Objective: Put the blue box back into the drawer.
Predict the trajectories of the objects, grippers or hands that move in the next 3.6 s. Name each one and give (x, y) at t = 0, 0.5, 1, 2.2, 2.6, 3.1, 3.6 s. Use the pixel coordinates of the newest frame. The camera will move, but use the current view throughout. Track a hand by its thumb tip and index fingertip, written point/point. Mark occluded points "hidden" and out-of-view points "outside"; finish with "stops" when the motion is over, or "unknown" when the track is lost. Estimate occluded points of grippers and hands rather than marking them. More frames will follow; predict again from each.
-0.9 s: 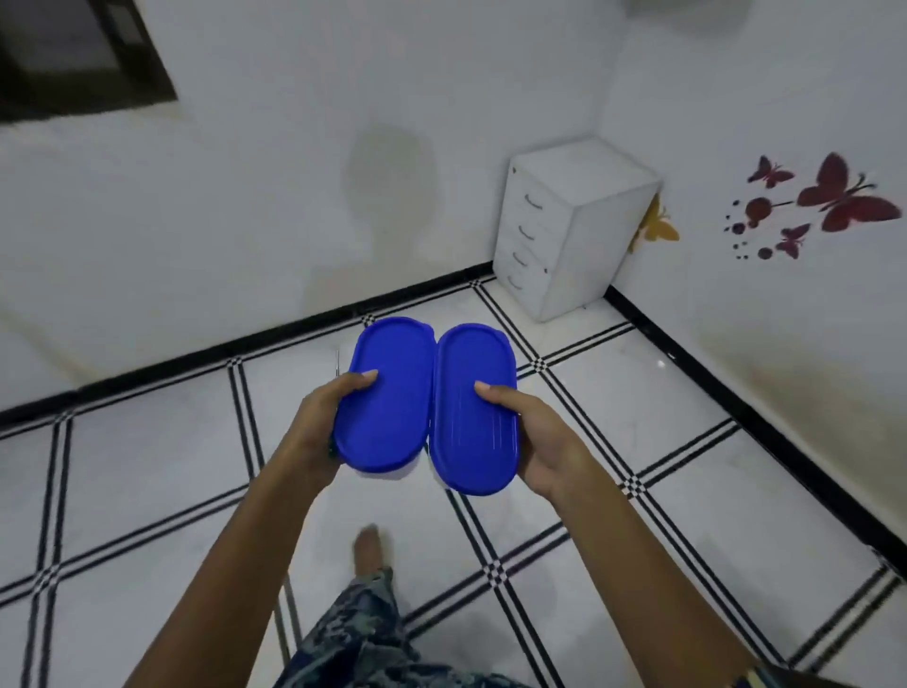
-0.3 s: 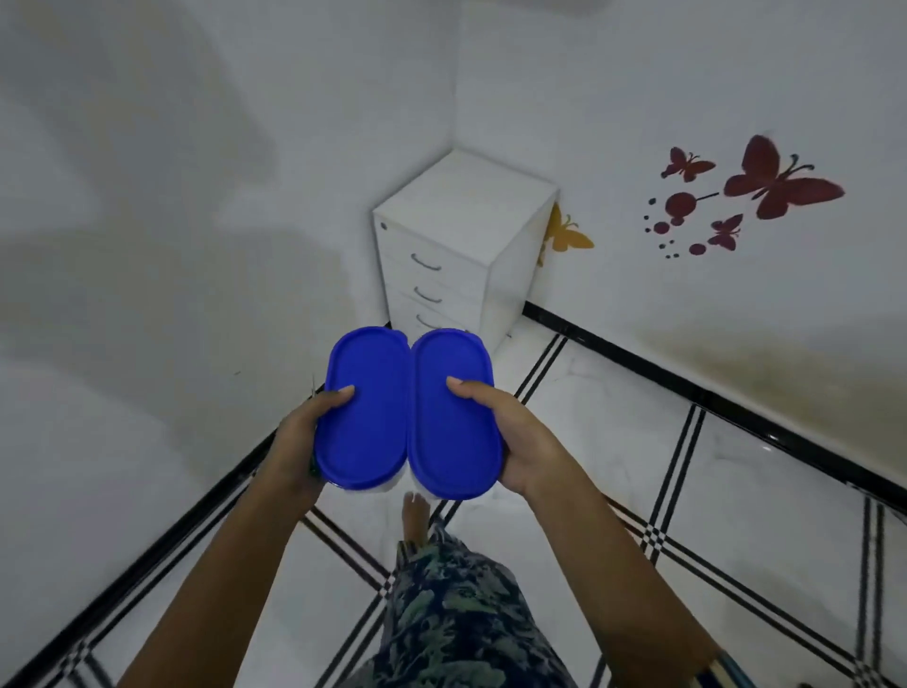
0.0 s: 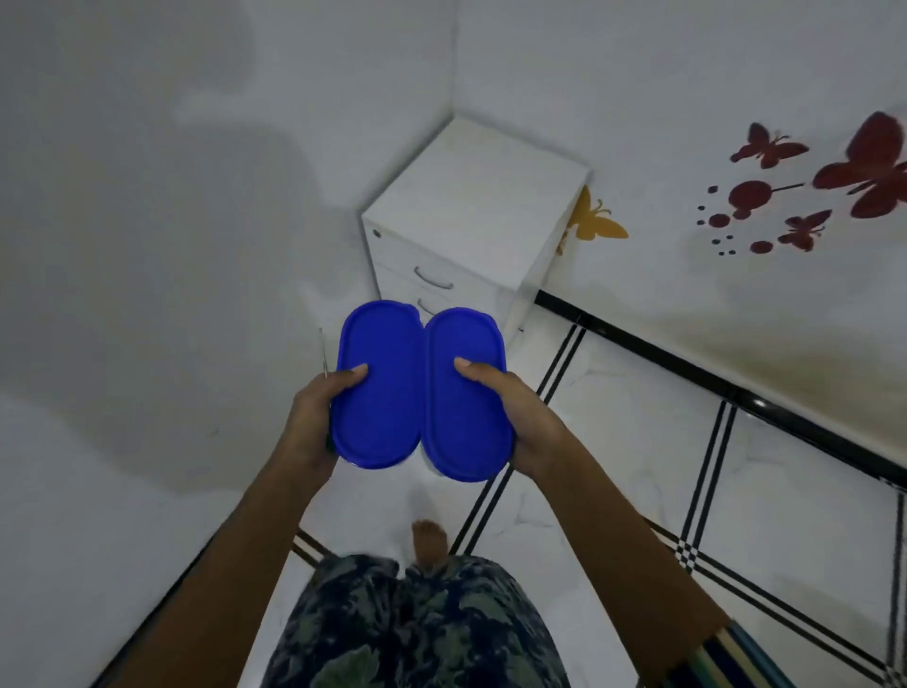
blue-lidded oval box: (378, 384) (363, 265) (371, 254) (404, 288) (397, 287) (397, 287) hidden
blue-lidded oval box: (466, 394) (416, 293) (423, 304) (441, 311) (439, 298) (439, 298) hidden
white drawer with metal handle: (435, 279) (435, 279) (434, 272) (394, 318) (394, 318) (412, 286) (433, 264)
thin screwdriver with green handle: (325, 363) (335, 250) (345, 244) (386, 273) (373, 278) hidden hidden
left hand: (372, 367)/(372, 368) (360, 260)/(357, 265) (365, 249)/(362, 255) (408, 281)/(403, 292) (394, 278)/(378, 295) (413, 284)/(409, 253) (425, 256)/(430, 238)
right hand: (455, 365)/(453, 371) (409, 274)/(429, 266) (414, 291)/(425, 284) (456, 302)/(464, 305) (424, 305)/(454, 311) (428, 286)/(466, 270) (459, 275)/(474, 256)

